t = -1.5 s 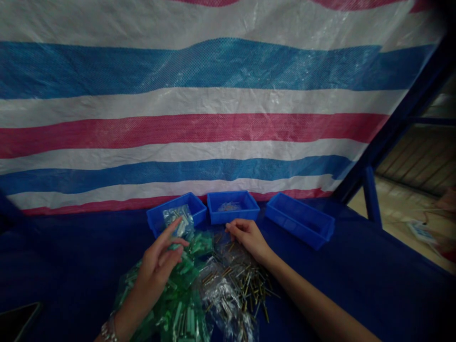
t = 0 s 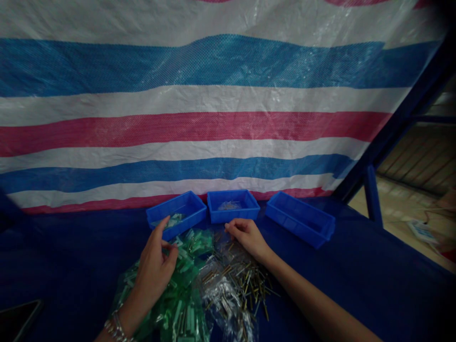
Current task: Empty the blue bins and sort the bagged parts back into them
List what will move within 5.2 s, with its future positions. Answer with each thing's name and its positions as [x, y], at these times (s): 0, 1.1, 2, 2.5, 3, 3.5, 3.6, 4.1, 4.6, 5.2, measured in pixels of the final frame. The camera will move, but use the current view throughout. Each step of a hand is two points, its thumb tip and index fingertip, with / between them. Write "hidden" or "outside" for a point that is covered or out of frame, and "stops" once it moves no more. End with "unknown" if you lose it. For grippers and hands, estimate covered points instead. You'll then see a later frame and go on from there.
small bag of green plastic parts: [185, 258] hidden hidden hidden hidden [185, 258] [185, 253] [183, 246] stops
left hand: [177, 244]/[170, 218] [195, 260]/[202, 250] [195, 274]/[194, 271] [190, 273]/[191, 278] [191, 271]/[191, 277] [184, 252]/[187, 253] [180, 249]/[182, 248] [185, 237]/[177, 232] [190, 243]/[180, 228] [192, 247]/[189, 238]

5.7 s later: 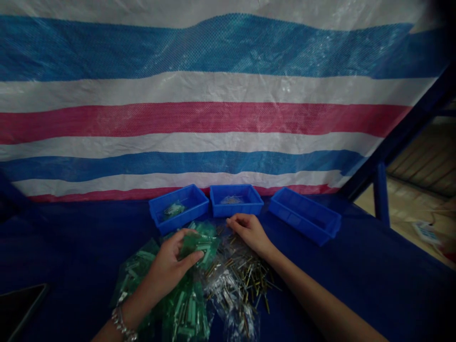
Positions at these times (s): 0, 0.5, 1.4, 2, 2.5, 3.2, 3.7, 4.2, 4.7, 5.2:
small bag of green plastic parts: [200, 248] [203, 251] [170, 231] [155, 207] [156, 210] [164, 213] [165, 214] [160, 213] hidden hidden
left hand: [203, 251]/[201, 239] [208, 255]/[207, 246] [173, 231]/[176, 221] [162, 221]/[154, 201] [162, 223]/[156, 205] [169, 225]/[169, 209] [169, 224]/[171, 212] [167, 224]/[170, 213] [168, 227]/[171, 213] [170, 227]/[170, 212]

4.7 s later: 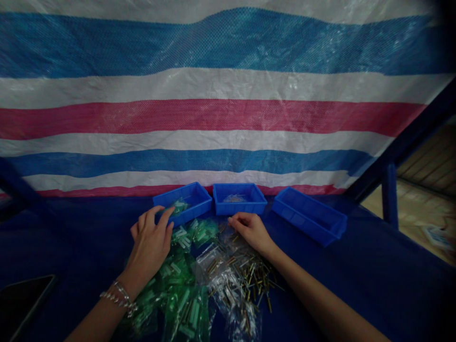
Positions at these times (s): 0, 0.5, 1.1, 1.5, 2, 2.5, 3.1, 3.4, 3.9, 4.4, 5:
small clear bag of metal pins: [207, 256] [207, 256] [207, 256] [207, 256] [207, 256] [207, 256] [207, 256] [207, 256] [206, 256] [207, 252] [208, 242]
left hand: [171, 224]/[174, 210] [172, 224]/[172, 210] [208, 259]/[213, 249] [214, 275]/[214, 262] [216, 278]/[216, 265] [210, 264]/[212, 263] [212, 266]/[213, 262] [211, 265]/[212, 262] [210, 258]/[213, 258] [208, 255]/[211, 257] [200, 242]/[202, 244]

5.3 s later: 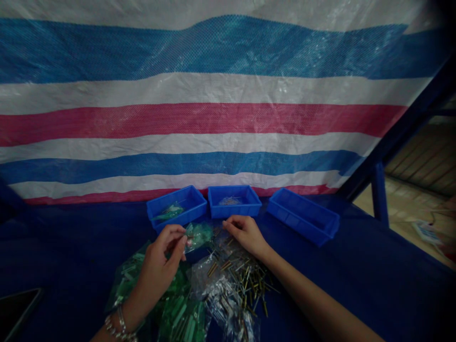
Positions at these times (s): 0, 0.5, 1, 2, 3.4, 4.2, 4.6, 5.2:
small clear bag of metal pins: [192, 240] [193, 249] [197, 242] [197, 240] [198, 245] [204, 255] stops
left hand: [187, 239]/[187, 235] [188, 244]/[192, 242] [192, 243]/[193, 236] [188, 243]/[193, 237] [192, 246]/[194, 244] [199, 253]/[203, 255] stops

